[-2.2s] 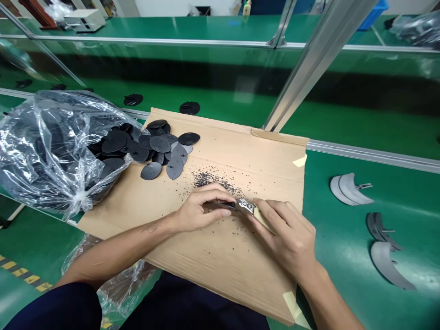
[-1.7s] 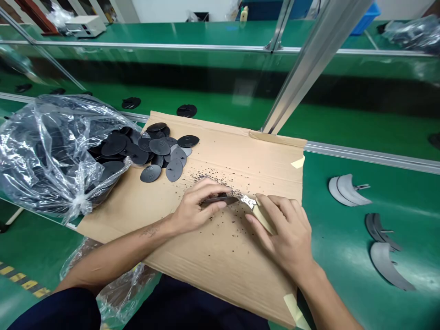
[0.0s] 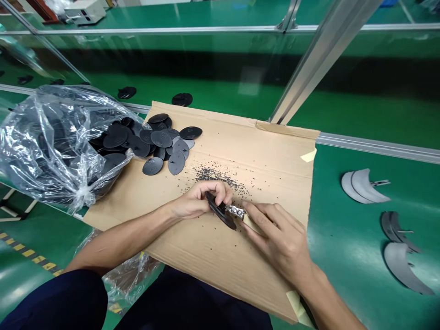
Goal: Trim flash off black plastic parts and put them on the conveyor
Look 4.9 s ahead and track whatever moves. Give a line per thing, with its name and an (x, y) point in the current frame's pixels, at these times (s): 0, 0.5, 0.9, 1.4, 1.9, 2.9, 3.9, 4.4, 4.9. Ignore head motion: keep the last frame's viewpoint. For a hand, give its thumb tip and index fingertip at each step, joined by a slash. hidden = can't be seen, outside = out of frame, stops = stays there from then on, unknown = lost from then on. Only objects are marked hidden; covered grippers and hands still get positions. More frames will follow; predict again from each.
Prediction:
cream-handled flush cutters: (243, 215) (252, 207) (270, 195) (284, 194) stops
black plastic oval assembly: (221, 210) (221, 212) (226, 194) (234, 201) (240, 222) (232, 114) (222, 101) stops
left hand: (221, 210)/(214, 203) (218, 210)/(231, 201) (224, 196)/(231, 176) (232, 202)/(236, 187) (246, 211)/(253, 208) (225, 110)/(225, 109) unknown
right hand: (245, 217)/(242, 203) (252, 208)/(251, 194) (265, 196)/(271, 184) (256, 209)/(265, 186) (266, 216)/(250, 213) (282, 203)/(287, 191) (354, 181)/(354, 175) outside outside

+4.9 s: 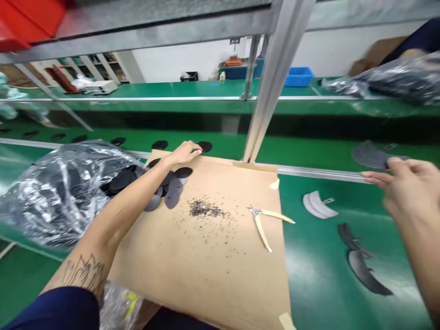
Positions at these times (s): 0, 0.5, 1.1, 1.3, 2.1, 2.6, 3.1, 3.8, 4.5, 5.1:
cream-handled flush cutters: (261, 215) (261, 215) (261, 215) (261, 215) (261, 215) (261, 215) (261, 215) (261, 215) (257, 217) (238, 232)
curved black plastic part with stem: (371, 156) (243, 209) (230, 227) (227, 229) (223, 241) (223, 238) (222, 239) (221, 242) (209, 225) (213, 226)
black oval plastic disc: (172, 197) (168, 200) (217, 197) (214, 203) (222, 232) (224, 235) (222, 238) (220, 241) (210, 224) (213, 227)
left hand: (199, 151)/(200, 153) (163, 201)/(161, 203) (204, 188)/(215, 196) (209, 198)/(210, 203) (216, 222)/(224, 214) (216, 228)/(226, 216) (220, 236)/(227, 224) (220, 239)/(224, 234) (215, 225)/(215, 217) (217, 228)/(219, 218)
right hand: (380, 143)/(391, 165) (250, 206)/(256, 210) (237, 219)/(243, 224) (234, 222)/(240, 228) (228, 228)/(230, 235) (227, 231)/(233, 239) (225, 239)/(225, 238) (226, 242)/(222, 240) (250, 224)/(257, 208) (234, 233)/(232, 221)

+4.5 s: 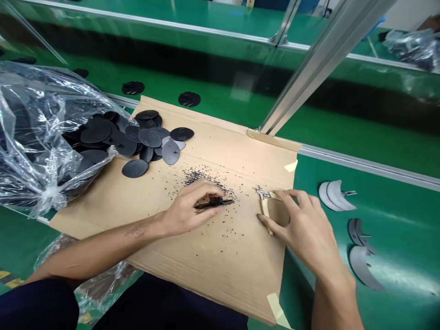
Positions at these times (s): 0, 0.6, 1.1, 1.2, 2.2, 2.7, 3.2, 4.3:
cream-handled flush cutters: (267, 199) (246, 216) (245, 216) (245, 216) hidden hidden hidden (246, 217)
curved black plastic part with stem: (213, 204) (218, 206) (218, 211) (218, 211) hidden hidden (222, 198) (224, 212)
black oval plastic disc: (213, 201) (217, 205) (217, 209) (217, 209) hidden hidden (221, 195) (222, 210)
left hand: (221, 205)/(223, 197) (224, 210)/(228, 199) (225, 213)/(230, 204) (225, 214)/(230, 204) unknown
right hand: (261, 208)/(272, 191) (244, 219)/(246, 206) (242, 217)/(244, 208) (242, 217)/(244, 208) unknown

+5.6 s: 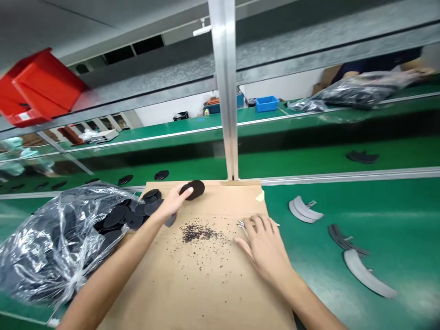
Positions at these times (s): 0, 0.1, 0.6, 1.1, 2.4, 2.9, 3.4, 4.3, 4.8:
curved black plastic part with stem: (192, 191) (198, 175) (190, 176) stops
black oval plastic disc: (192, 189) (198, 174) (190, 175) stops
curved black plastic part with stem: (362, 157) (362, 157) (362, 157) (362, 157) (202, 255) (218, 260) (218, 258) (221, 264) (223, 262)
black oval plastic disc: hidden hidden hidden hidden (198, 241) (205, 236) (207, 237) (210, 236) (211, 245)
left hand: (194, 186)/(196, 186) (200, 177)/(202, 176) (198, 203)/(199, 198) (187, 248)/(188, 249) (197, 247)/(203, 236) (179, 259)/(204, 239) (176, 253)/(201, 238) (185, 259)/(203, 237) (200, 259)/(207, 241)
right hand: (236, 232)/(242, 223) (236, 233)/(243, 225) (245, 231)/(250, 230) (305, 228)/(307, 220) (202, 251)/(201, 235) (205, 241)/(203, 239) (209, 238)/(206, 242) (207, 243)/(210, 230) (205, 253)/(208, 232)

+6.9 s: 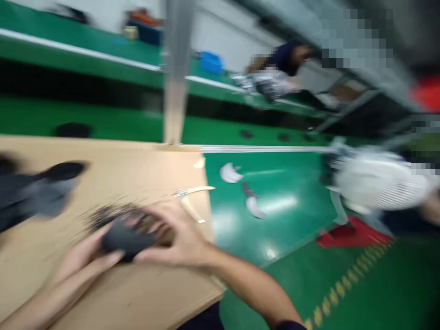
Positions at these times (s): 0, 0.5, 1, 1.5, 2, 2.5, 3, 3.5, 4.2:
curved black plastic part with stem: hidden hidden (132, 225) (121, 221) (119, 229) (125, 228) (125, 228) (123, 225) (116, 229)
black oval plastic disc: (153, 223) (151, 216) (149, 209) (134, 201) (132, 214) (144, 205) (144, 202) (136, 209) (127, 215)

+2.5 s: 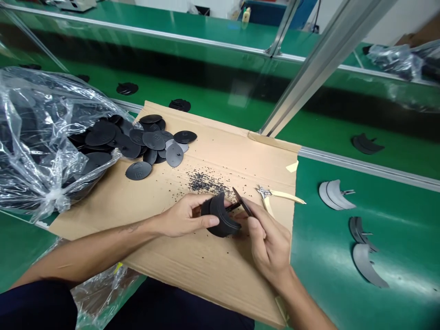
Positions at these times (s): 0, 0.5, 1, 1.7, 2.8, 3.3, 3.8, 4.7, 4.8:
curved black plastic part with stem: (220, 215) (223, 216) (219, 211) (215, 213) (218, 217) (218, 219) (212, 207) stops
black oval plastic disc: (243, 203) (243, 200) (233, 203) (226, 205) (224, 214) (224, 215) (223, 199) (220, 200) (218, 200)
left hand: (220, 219)/(230, 207) (219, 222)/(234, 201) (220, 213)/(230, 199) (220, 213)/(229, 201) (219, 224)/(232, 200) (219, 226)/(231, 202) (216, 197)/(222, 192) stops
right hand: (248, 216)/(241, 195) (253, 209)/(240, 195) (237, 216)/(237, 194) (223, 225)/(232, 195) (233, 219)/(233, 197) (232, 219)/(232, 197) (226, 221)/(237, 193) (229, 223)/(231, 199) (229, 223)/(230, 202)

